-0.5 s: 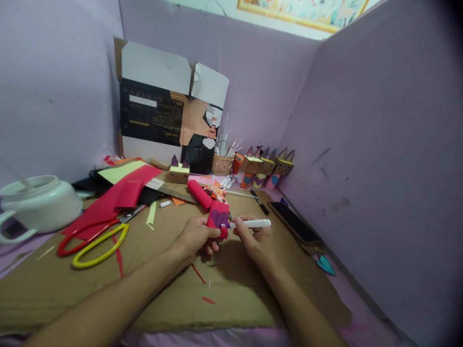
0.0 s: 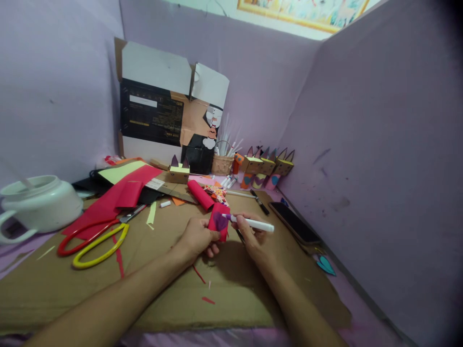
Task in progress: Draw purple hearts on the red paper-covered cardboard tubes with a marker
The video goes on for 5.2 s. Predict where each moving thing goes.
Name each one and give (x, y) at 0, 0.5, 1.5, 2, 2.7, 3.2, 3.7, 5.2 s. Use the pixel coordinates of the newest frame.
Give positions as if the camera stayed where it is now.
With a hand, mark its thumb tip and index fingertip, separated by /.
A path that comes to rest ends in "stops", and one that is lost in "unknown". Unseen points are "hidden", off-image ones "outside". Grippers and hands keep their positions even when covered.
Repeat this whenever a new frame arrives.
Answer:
white marker with purple tip: (252, 223) (248, 223) (249, 223) (247, 223) (250, 223) (249, 223) (246, 223) (254, 210)
right hand: (238, 217)/(233, 217) (236, 218)/(232, 216) (236, 218)/(232, 220) (234, 219)/(231, 217) (236, 218)/(232, 219) (236, 218)/(232, 219) (234, 219)/(231, 219) (242, 208)/(243, 202)

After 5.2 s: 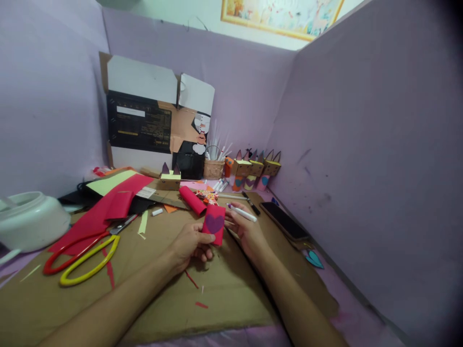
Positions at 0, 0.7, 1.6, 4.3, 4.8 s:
white marker with purple tip: (242, 212) (242, 215) (237, 216) (257, 201) (214, 225)
short red tube with purple heart: (214, 224) (221, 226) (215, 228) (230, 208) (230, 208)
short plain red tube: (119, 205) (119, 205) (119, 205) (167, 198) (193, 228)
left hand: (219, 239)/(216, 236) (224, 243)/(220, 222) (215, 241)/(208, 231) (168, 197)/(173, 190) (197, 237)/(202, 219)
right hand: (230, 212)/(232, 205) (234, 212)/(228, 205) (222, 218)/(227, 208) (238, 206)/(247, 189) (200, 235)/(203, 212)

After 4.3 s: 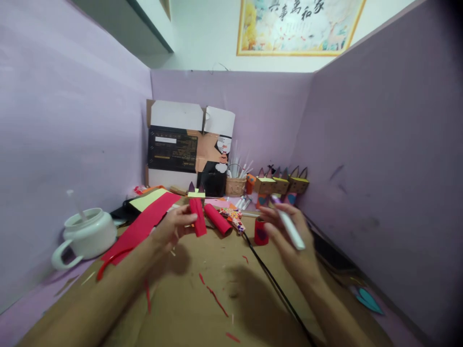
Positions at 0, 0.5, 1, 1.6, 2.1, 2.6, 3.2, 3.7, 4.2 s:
white marker with purple tip: (287, 224) (242, 246) (250, 249) (269, 243) (251, 252) (252, 272) (248, 268) (251, 265) (268, 248)
short plain red tube: (198, 217) (221, 248) (217, 249) (228, 244) (213, 248) (215, 255) (217, 256) (219, 256) (212, 248)
left hand: (198, 216)/(202, 209) (225, 258)/(229, 239) (226, 257)/(222, 240) (222, 271)/(209, 219) (224, 261)/(222, 237) (225, 268)/(225, 257) (226, 267)/(230, 263) (232, 270)/(234, 263) (221, 243)/(223, 240)
right hand: (266, 228)/(274, 210) (228, 256)/(231, 232) (234, 255)/(238, 234) (248, 240)/(258, 230) (232, 248)/(238, 246) (237, 267)/(229, 251) (235, 266)/(236, 265) (230, 260)/(240, 259) (252, 242)/(260, 239)

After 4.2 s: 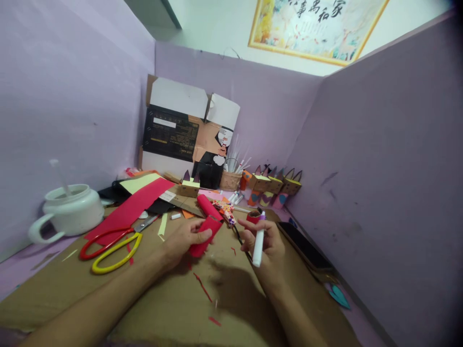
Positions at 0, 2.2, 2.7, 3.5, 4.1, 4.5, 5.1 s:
white marker with purple tip: (259, 241) (311, 236) (323, 239) (269, 234) (260, 239) (262, 252) (259, 241)
short plain red tube: (205, 236) (165, 235) stops
long red tube: (208, 206) (265, 231) (280, 227) (234, 253) (231, 259) (233, 259) (230, 266)
left hand: (214, 232)/(215, 230) (235, 241)/(232, 220) (222, 273)/(215, 247) (228, 240)/(233, 241) (245, 270)/(238, 256) unknown
right hand: (244, 234)/(252, 232) (281, 223)/(294, 220) (299, 220)/(308, 221) (251, 241)/(257, 225) (236, 250)/(251, 232) (230, 272)/(251, 241) (237, 242)/(249, 235)

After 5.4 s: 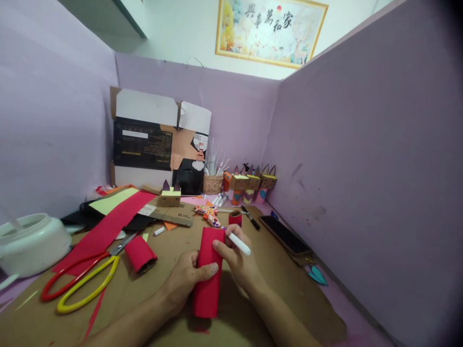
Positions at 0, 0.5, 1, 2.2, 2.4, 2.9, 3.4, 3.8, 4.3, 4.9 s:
white marker with purple tip: (237, 242) (260, 233) (254, 244) (247, 244) (246, 244) (244, 245) (245, 246) (247, 243) (249, 242) (238, 242)
right hand: (216, 243)/(226, 239) (252, 223)/(238, 226) (241, 232)/(235, 243) (232, 234)/(230, 245) (232, 234)/(229, 243) (229, 236)/(226, 243) (231, 236)/(228, 247) (233, 232)/(230, 244) (237, 230)/(231, 237) (216, 246)/(222, 236)

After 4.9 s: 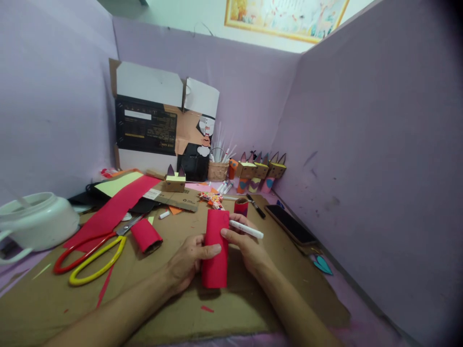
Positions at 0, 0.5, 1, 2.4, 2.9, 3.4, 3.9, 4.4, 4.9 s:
white marker with purple tip: (245, 228) (268, 226) (247, 227) (246, 226) (259, 224) (242, 224) (239, 228) (254, 229) (248, 228)
long red tube: (216, 249) (212, 247) (213, 247) (213, 248) (213, 246) (215, 242) (212, 243) (207, 242) (207, 243)
left hand: (224, 250)/(223, 244) (226, 255)/(219, 251) (227, 254)/(218, 251) (223, 256)/(216, 251) (222, 254)/(219, 248) (223, 251)/(224, 239) (223, 251)/(219, 245) (222, 247)/(213, 246) (224, 248)/(213, 246)
right hand: (222, 232)/(227, 222) (250, 216)/(243, 212) (230, 219)/(227, 223) (229, 219)/(227, 224) (242, 213)/(237, 209) (224, 231)/(223, 220) (221, 228)/(226, 218) (238, 220)/(231, 224) (232, 221)/(227, 228)

